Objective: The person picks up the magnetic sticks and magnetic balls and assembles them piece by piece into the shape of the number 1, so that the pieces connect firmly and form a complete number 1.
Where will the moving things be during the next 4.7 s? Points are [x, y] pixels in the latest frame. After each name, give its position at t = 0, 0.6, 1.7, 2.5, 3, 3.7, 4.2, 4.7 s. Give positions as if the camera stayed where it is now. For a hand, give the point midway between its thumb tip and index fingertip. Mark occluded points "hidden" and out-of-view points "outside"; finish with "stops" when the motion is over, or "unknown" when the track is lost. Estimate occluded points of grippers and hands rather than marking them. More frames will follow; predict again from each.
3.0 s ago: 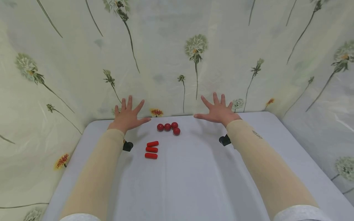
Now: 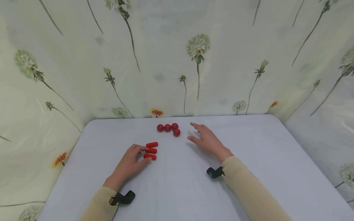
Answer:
red magnetic ball: [176, 133] [176, 133] [178, 133] [184, 137] [184, 139] [187, 139] stops
red magnetic ball: [175, 126] [175, 126] [175, 126] [177, 132] stops
right hand: [196, 130] [189, 129] [183, 134] [188, 138] [188, 139] [192, 139] stops

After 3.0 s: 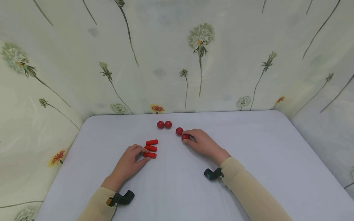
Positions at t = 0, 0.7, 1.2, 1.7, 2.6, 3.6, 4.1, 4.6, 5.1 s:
red magnetic stick: [150, 155] [150, 155] [150, 155] [150, 155] [163, 154] [180, 147] [184, 146] stops
left hand: [157, 155] [157, 155] [157, 155] [157, 155] [171, 154] [187, 147] [191, 145] stops
right hand: [190, 137] [194, 137] [196, 136] stops

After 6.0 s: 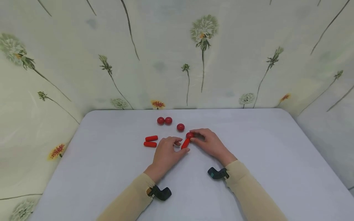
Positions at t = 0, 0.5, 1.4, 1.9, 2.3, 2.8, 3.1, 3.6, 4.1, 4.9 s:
red magnetic ball: [161, 121] [161, 121] [161, 121] [161, 121] [161, 120] [159, 120] [157, 118] [157, 123] [163, 136] [173, 151]
left hand: [192, 143] [180, 133] [166, 122] [167, 120] [169, 120] [168, 120] [166, 119] [166, 123] [172, 136] [182, 150]

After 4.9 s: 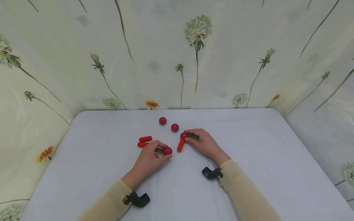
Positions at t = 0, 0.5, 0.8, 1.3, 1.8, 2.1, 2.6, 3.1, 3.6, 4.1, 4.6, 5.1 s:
red magnetic ball: [168, 151] [170, 154] [171, 154] [173, 155] [175, 154] stops
left hand: [176, 150] [178, 154] [178, 154] [181, 155] [184, 153] [184, 153] [184, 154] [184, 154] [184, 154] [183, 153] [170, 146] [155, 142]

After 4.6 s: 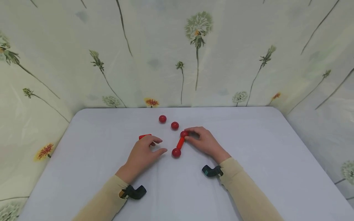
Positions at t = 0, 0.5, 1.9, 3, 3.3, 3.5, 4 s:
red magnetic stick: [144, 143] [144, 143] [144, 144] [156, 150] [159, 152] [161, 153] [166, 154]
left hand: [170, 145] [155, 140] [153, 143] [165, 149] [168, 150] [170, 151] [175, 153]

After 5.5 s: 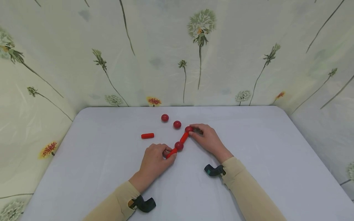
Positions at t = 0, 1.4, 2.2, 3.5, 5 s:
left hand: [181, 151] [179, 152] [179, 151] [179, 152] [169, 123]
right hand: [196, 129] [198, 129] [192, 140] [187, 145] [186, 145]

